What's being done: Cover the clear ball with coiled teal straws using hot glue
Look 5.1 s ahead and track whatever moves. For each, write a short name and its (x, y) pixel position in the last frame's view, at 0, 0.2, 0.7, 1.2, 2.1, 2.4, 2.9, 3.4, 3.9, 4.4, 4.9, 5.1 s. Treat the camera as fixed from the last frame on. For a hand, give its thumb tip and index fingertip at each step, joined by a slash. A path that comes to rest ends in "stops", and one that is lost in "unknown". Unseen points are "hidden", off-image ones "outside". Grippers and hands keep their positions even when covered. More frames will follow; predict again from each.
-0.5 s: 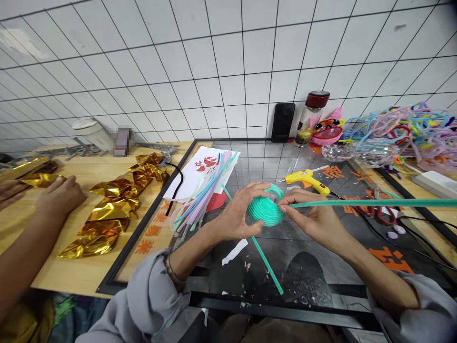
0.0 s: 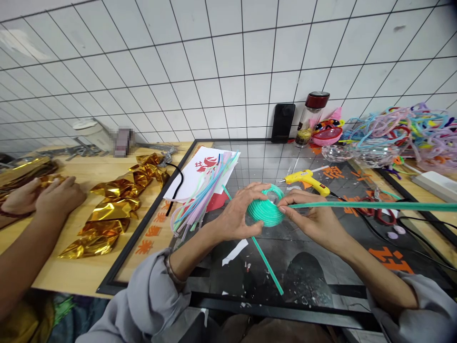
left hand: (261, 224)/(269, 200) (261, 224)/(268, 201) (261, 223)/(269, 204) (260, 223)/(269, 204) (259, 221)/(271, 191) (259, 221)/(274, 199) (259, 220)/(268, 192) (260, 220)/(266, 194) (260, 220)/(267, 194) (260, 220)/(269, 189) (261, 221)/(274, 197) (264, 222)/(274, 197)

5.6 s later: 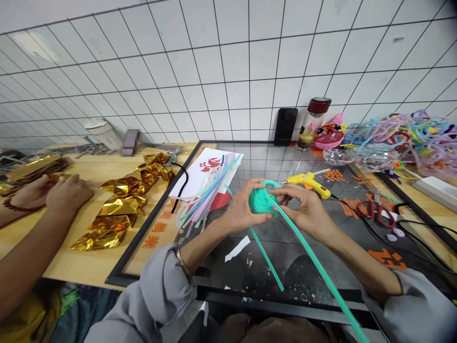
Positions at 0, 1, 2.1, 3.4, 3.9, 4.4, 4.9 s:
left hand: (272, 218)/(265, 188) (267, 210)/(262, 188) (267, 212)/(265, 191) (263, 202)/(267, 193) (260, 197)/(266, 192) (260, 197)/(266, 193) (265, 207)/(266, 195)
right hand: (272, 206)/(269, 196) (261, 212)/(267, 185) (253, 221)/(243, 216) (274, 195)/(273, 199) (272, 196)/(273, 200) (273, 197)/(276, 201) (273, 197)/(277, 201)

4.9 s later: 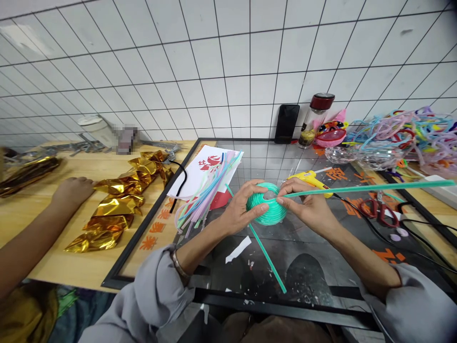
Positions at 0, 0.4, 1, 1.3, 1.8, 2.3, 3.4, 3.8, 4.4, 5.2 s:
ball wrapped in coiled teal straw: (268, 204) (268, 204) (269, 205) (269, 204) (268, 204) (269, 204) (268, 202) (262, 197) (261, 195) (267, 200)
left hand: (267, 207)/(268, 194) (264, 195)/(267, 193) (267, 202)/(268, 194) (268, 203)/(269, 194) (269, 201)/(269, 193) (268, 200)/(269, 194) (275, 220)/(267, 190) (268, 206)/(257, 183) (265, 200)/(253, 181) (275, 213)/(264, 187)
right hand: (275, 197)/(279, 201) (274, 201)/(277, 203) (280, 190)/(289, 197) (272, 191)/(284, 193) (274, 195)/(275, 190) (276, 194)/(267, 188) (280, 198)/(286, 206) (308, 171)/(304, 161) (305, 184)/(313, 185) (301, 189)/(310, 182)

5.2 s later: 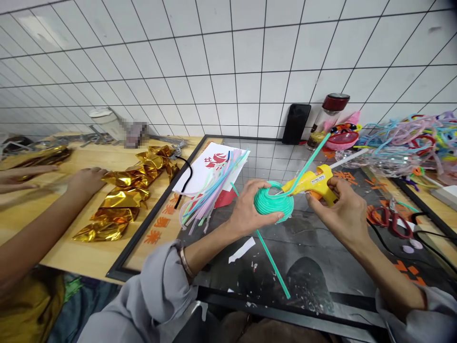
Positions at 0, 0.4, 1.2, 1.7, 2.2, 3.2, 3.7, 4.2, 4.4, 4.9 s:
ball wrapped in coiled teal straw: (273, 202) (274, 202) (273, 201) (276, 203) (278, 203) (278, 202) (278, 201) (281, 204) stops
yellow hot glue gun: (313, 181) (310, 183) (311, 183) (314, 185) (310, 186) hidden hidden hidden hidden (298, 188)
left hand: (282, 216)/(271, 189) (282, 217)/(272, 189) (281, 213)/(269, 186) (284, 227)/(273, 190) (281, 225)/(276, 190) (283, 218)/(279, 187) (280, 216)/(279, 184) (284, 221)/(279, 188) stops
right hand: (310, 193)/(320, 186) (307, 196)/(318, 188) (304, 195)/(316, 188) (307, 192)/(314, 193) (307, 193)/(317, 188) (285, 199)/(272, 198) (280, 187)/(279, 194) (285, 186)/(274, 191) (285, 186)/(276, 193) (281, 185)/(277, 186)

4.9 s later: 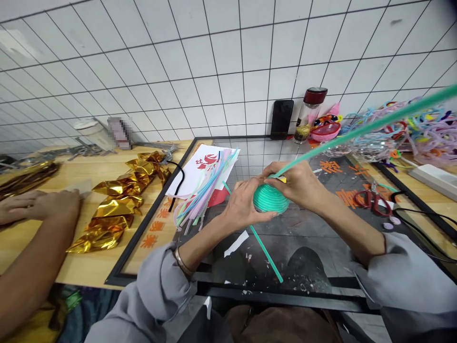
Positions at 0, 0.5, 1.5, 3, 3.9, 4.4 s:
yellow hot glue gun: (283, 179) (283, 179) (283, 179) (309, 163) (304, 166) (304, 166)
left hand: (275, 214)/(268, 184) (275, 216)/(269, 188) (273, 216)/(271, 181) (269, 219)/(263, 174) stops
right hand: (267, 178)/(264, 180) (272, 170)/(267, 176) (302, 164)/(302, 162) (306, 171)/(316, 167) (304, 171)/(310, 169) (305, 172)/(310, 170)

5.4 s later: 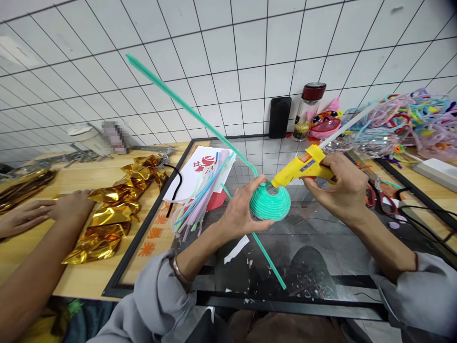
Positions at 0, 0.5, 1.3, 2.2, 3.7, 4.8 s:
yellow hot glue gun: (304, 166) (303, 166) (304, 167) (305, 164) (304, 165) (292, 178)
left hand: (271, 222)/(264, 176) (271, 221)/(264, 175) (270, 222)/(267, 177) (269, 223)/(267, 178) (268, 223)/(267, 178) (270, 223)/(266, 189)
right hand: (306, 174)/(314, 173) (306, 173)/(314, 173) (310, 175)/(313, 173) (310, 173)/(315, 172) (306, 174)/(314, 173) (281, 187)/(279, 164)

